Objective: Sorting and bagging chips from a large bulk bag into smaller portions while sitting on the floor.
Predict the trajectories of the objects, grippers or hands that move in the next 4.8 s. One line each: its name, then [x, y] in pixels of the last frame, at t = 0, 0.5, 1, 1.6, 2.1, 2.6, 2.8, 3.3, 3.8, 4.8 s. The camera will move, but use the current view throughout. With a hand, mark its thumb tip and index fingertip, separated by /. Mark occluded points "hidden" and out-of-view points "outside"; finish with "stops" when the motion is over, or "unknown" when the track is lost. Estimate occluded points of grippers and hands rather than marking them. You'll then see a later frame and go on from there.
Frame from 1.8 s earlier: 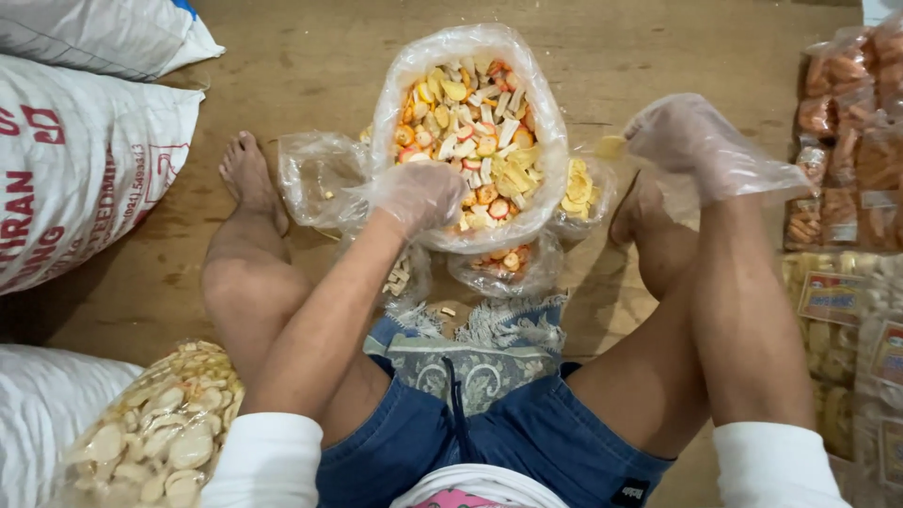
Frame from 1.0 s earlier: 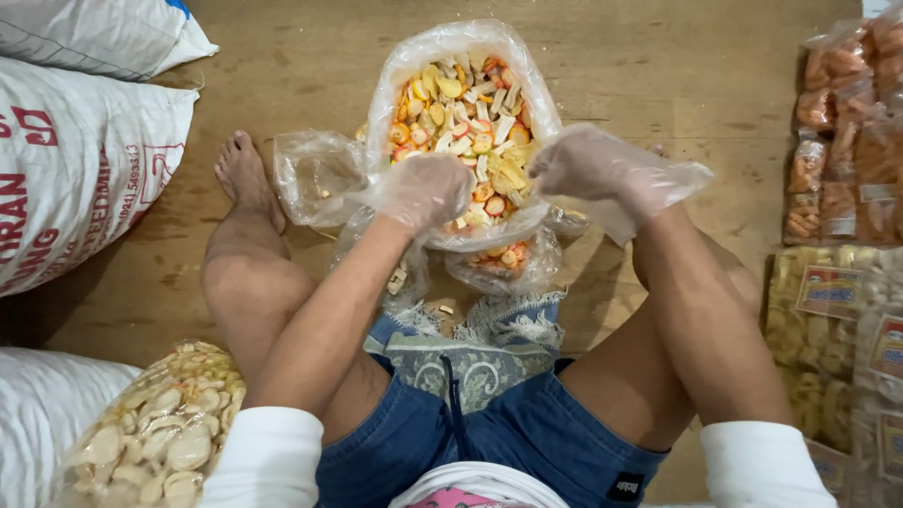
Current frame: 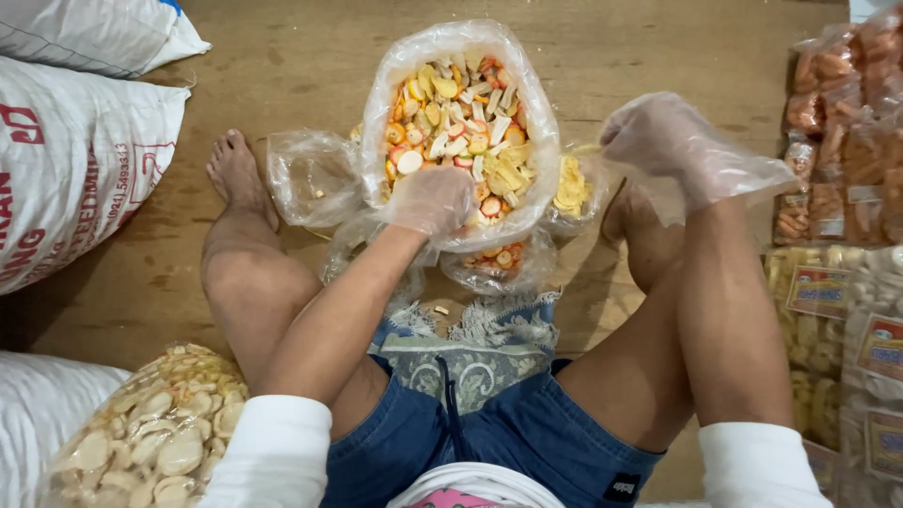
left hand: [460, 200]/[454, 210] [463, 209]/[456, 213] [480, 218]/[462, 209] [396, 208]/[393, 206] [377, 232]/[348, 223] [426, 204]/[421, 194] [438, 196]/[435, 185] [394, 224]/[382, 227] [375, 238]/[363, 237] [427, 200]/[426, 194]
right hand: [619, 148]/[605, 148] [621, 161]/[609, 151] [525, 192]/[547, 189] [507, 191]/[517, 199] [512, 186]/[520, 194] [457, 183]/[475, 183] [443, 181]/[454, 184] [471, 178]/[475, 169] [479, 172]/[498, 182] [457, 200]/[460, 191]

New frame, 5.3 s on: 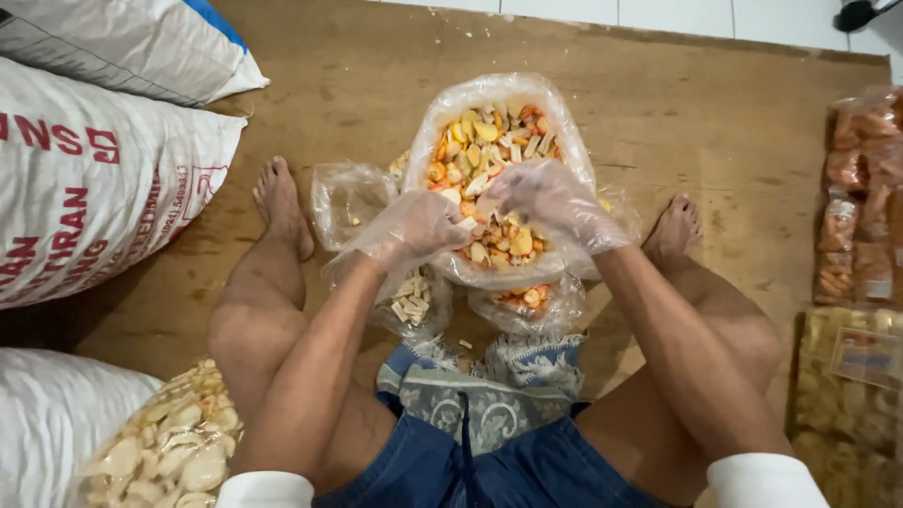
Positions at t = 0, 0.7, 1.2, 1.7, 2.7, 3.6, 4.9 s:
left hand: [460, 241]/[451, 242] [417, 242]/[400, 240] [418, 224]/[410, 229] [437, 217]/[423, 225] [436, 228]/[420, 222] [408, 262]/[391, 249] [449, 209]/[446, 215]
right hand: [509, 202]/[497, 211] [485, 214]/[511, 223] [496, 225]/[504, 232] [492, 227]/[493, 230] [493, 207]/[495, 204] [490, 206]/[513, 208] [557, 288]/[574, 271]

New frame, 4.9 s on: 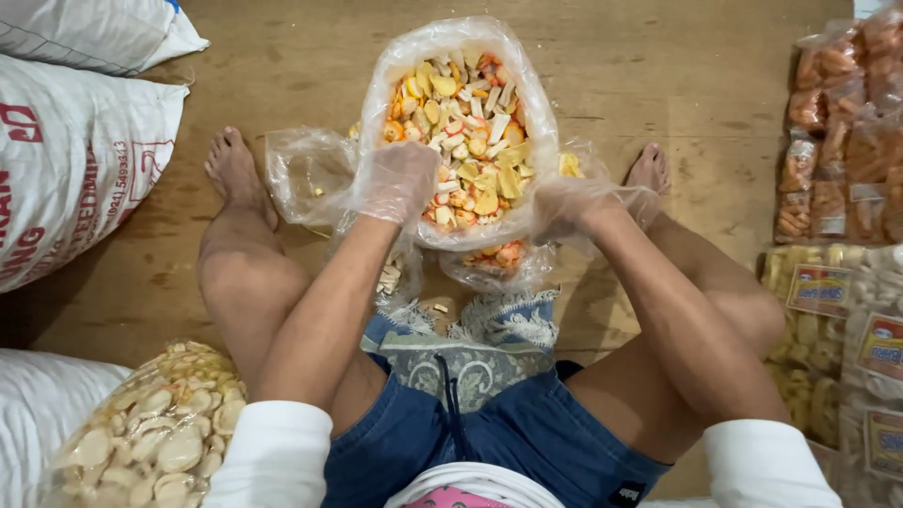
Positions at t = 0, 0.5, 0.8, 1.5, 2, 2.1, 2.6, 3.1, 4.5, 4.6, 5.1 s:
left hand: [418, 170]/[416, 177] [415, 166]/[416, 171] [416, 168]/[417, 171] [439, 174]/[441, 175] [417, 175]/[414, 178] [417, 173]/[412, 174] [416, 170]/[413, 172] [416, 175]/[414, 180] [448, 187]/[440, 194] [448, 187]/[439, 193] [405, 195]/[394, 192]
right hand: [533, 244]/[550, 226] [514, 224]/[535, 209] [481, 201]/[507, 187] [502, 209]/[525, 202] [538, 262]/[539, 228] [538, 264]/[539, 227] [514, 238]/[523, 222] [501, 222]/[515, 207] [516, 252]/[533, 233] [501, 232]/[528, 221] [507, 168]/[512, 181]

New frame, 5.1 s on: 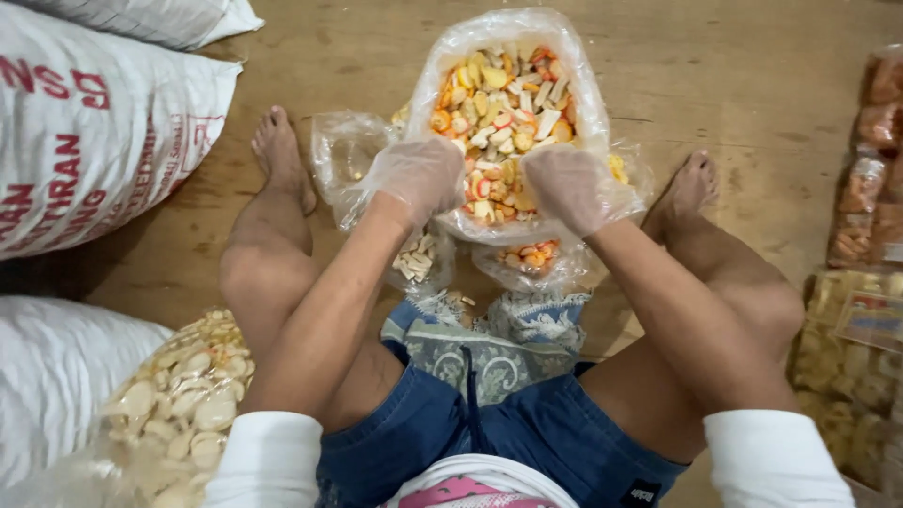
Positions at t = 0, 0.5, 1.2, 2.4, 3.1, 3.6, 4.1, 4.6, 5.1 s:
left hand: [452, 187]/[440, 183] [410, 206]/[402, 215] [441, 167]/[430, 183] [517, 205]/[516, 198] [519, 219]/[506, 217] [530, 193]/[533, 195] [539, 193]/[539, 187] [520, 201]/[518, 207] [540, 188]/[533, 188]
right hand: [552, 168]/[556, 182] [597, 169]/[612, 159] [677, 169]/[678, 150] [546, 198]/[563, 196] [662, 183]/[659, 170] [599, 188]/[586, 163] [610, 170]/[599, 165] [634, 196]/[639, 190] [590, 193]/[612, 188]

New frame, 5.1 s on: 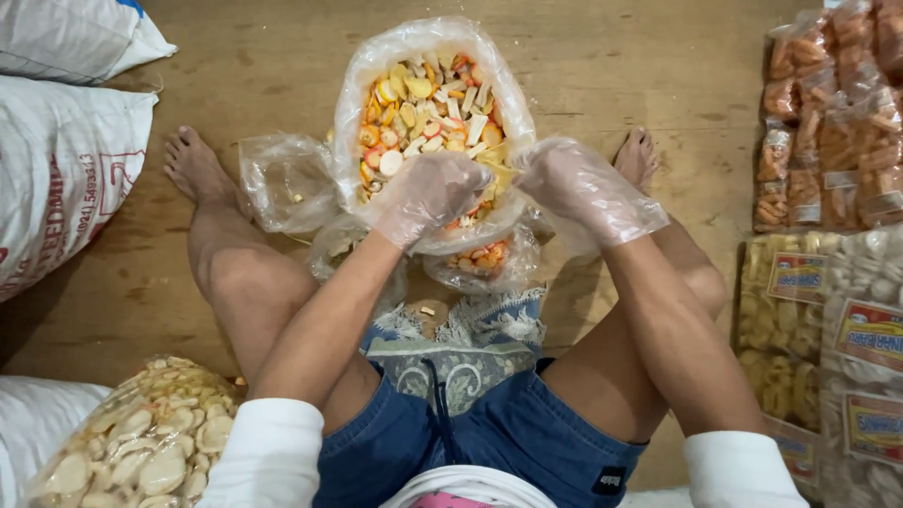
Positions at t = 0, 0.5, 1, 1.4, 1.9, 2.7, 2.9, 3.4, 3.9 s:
left hand: [471, 187]/[465, 188] [469, 178]/[464, 184] [473, 192]/[469, 196] [476, 186]/[470, 186] [499, 169]/[495, 158] [485, 165]/[476, 170] [472, 167]/[468, 170] [462, 156]/[457, 158] [495, 167]/[496, 163]
right hand: [518, 187]/[540, 180] [556, 171]/[557, 176] [582, 174]/[584, 168] [524, 185]/[541, 181] [519, 170]/[518, 163] [525, 136]/[530, 132] [509, 157]/[520, 157] [580, 137]/[581, 127] [512, 165]/[518, 153]

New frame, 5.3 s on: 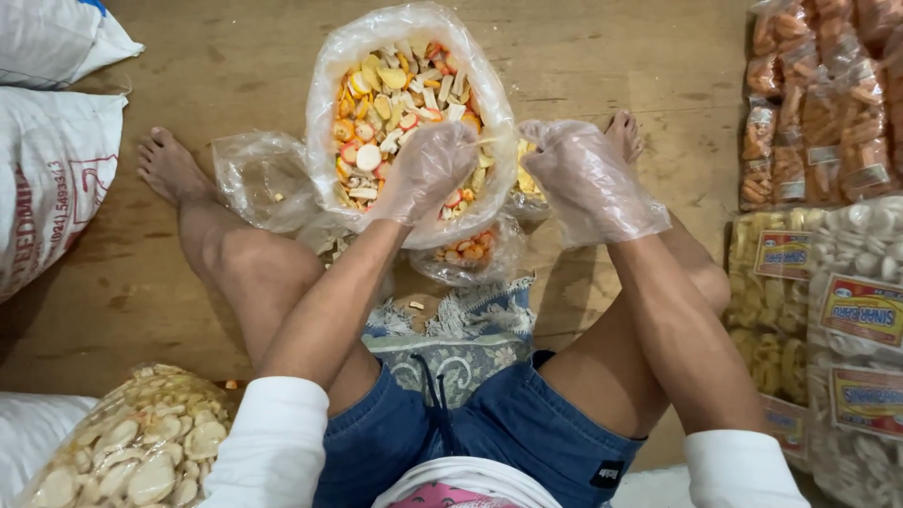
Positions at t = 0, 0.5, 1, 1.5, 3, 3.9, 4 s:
small clear plastic bag of yellow chips: [529, 179] [529, 179] [529, 179] [552, 136] [586, 129] [615, 117] [617, 112]
yellow chip: [487, 140] [528, 140] hidden hidden hidden hidden hidden
left hand: [480, 158]/[476, 150] [494, 155]/[497, 140] [547, 221]/[549, 208] [535, 207]/[518, 193] [531, 170]/[516, 176] [533, 175]/[533, 174] [541, 174]/[536, 164]
right hand: [530, 171]/[520, 144] [548, 157]/[546, 152] [619, 132]/[626, 109] [538, 179]/[556, 172] [576, 131]/[635, 94] [567, 150]/[654, 91] [568, 150]/[656, 90]

